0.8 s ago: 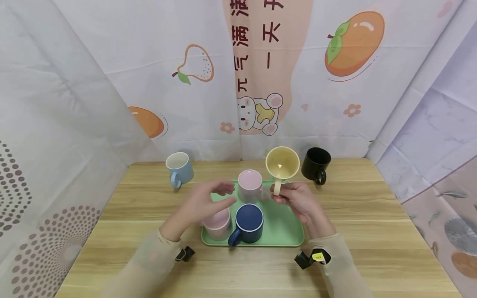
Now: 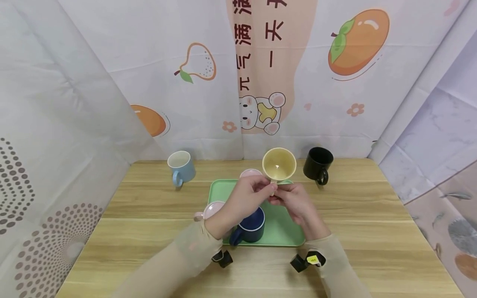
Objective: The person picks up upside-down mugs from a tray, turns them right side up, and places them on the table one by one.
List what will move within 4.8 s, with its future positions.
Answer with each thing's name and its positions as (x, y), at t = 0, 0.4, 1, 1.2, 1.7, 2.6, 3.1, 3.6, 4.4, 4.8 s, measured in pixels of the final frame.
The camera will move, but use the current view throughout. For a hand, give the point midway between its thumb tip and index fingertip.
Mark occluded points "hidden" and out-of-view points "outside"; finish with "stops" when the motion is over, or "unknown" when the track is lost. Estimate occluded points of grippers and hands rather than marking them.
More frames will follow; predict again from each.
pale yellow mug: (279, 166) (278, 165) (273, 159) (272, 157) (251, 145) (216, 150) (215, 160) (214, 163) stops
left hand: (276, 188) (276, 188) (267, 181) (264, 177) (239, 163) (208, 159) (207, 169) (206, 172) (206, 175) (205, 176)

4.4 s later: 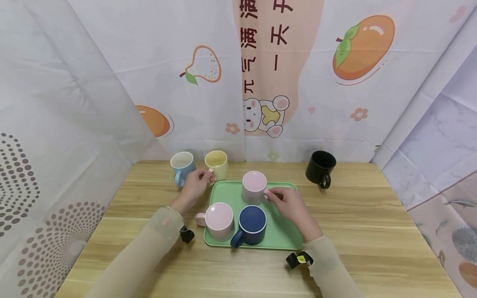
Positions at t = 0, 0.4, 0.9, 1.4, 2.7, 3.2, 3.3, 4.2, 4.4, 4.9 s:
left hand: (208, 176) (207, 177) (205, 178) (196, 186) (205, 217) (205, 218) (204, 218) (202, 216) (201, 215) (198, 210)

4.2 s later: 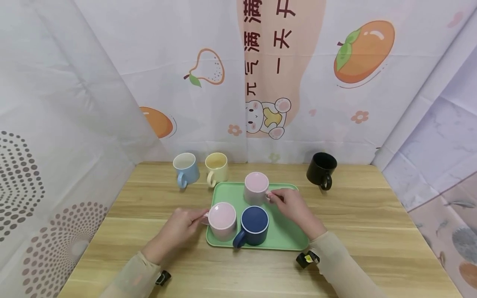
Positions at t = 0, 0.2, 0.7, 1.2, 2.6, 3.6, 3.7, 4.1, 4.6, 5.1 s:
pink mug: (222, 221) (222, 221) (221, 220) (214, 201) (220, 173) (237, 168) (236, 169) (237, 169) (242, 163) (260, 154)
left hand: (204, 217) (203, 216) (201, 211) (193, 194) (230, 194) (239, 191) (239, 191) (241, 188) (246, 188) (245, 206)
right hand: (267, 198) (267, 199) (267, 199) (267, 199) (265, 188) (236, 190) (235, 190) (236, 190) (245, 185) (263, 174)

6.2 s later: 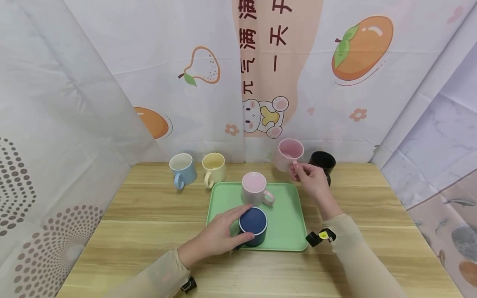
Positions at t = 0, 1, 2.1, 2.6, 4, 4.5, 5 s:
pink mug: (289, 156) (291, 165) stops
right hand: (292, 167) (297, 175) (298, 179) (298, 178) (266, 199) stops

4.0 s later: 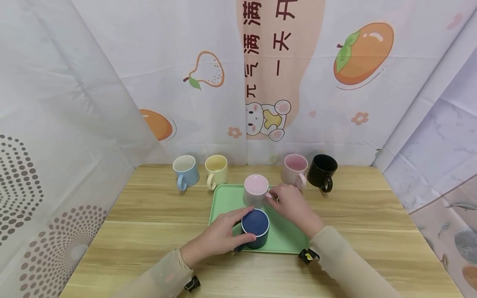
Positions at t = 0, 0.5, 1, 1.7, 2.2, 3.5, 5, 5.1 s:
pink mug: (256, 190) (256, 190) (257, 190) (269, 177) (269, 171) (263, 168) (245, 153) (244, 154)
right hand: (269, 201) (269, 202) (271, 200) (287, 183) (281, 179) (261, 189) (252, 224) (252, 224)

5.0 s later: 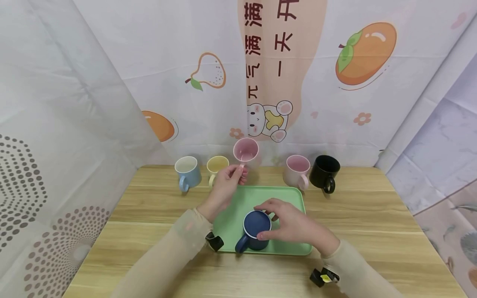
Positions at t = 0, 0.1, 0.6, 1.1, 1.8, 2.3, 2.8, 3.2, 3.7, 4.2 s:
pink mug: (247, 154) (245, 155) (248, 164) (247, 166) stops
left hand: (244, 170) (243, 170) (245, 176) (243, 177) (244, 178) (243, 180) (235, 180) (235, 196) (240, 226) (243, 236)

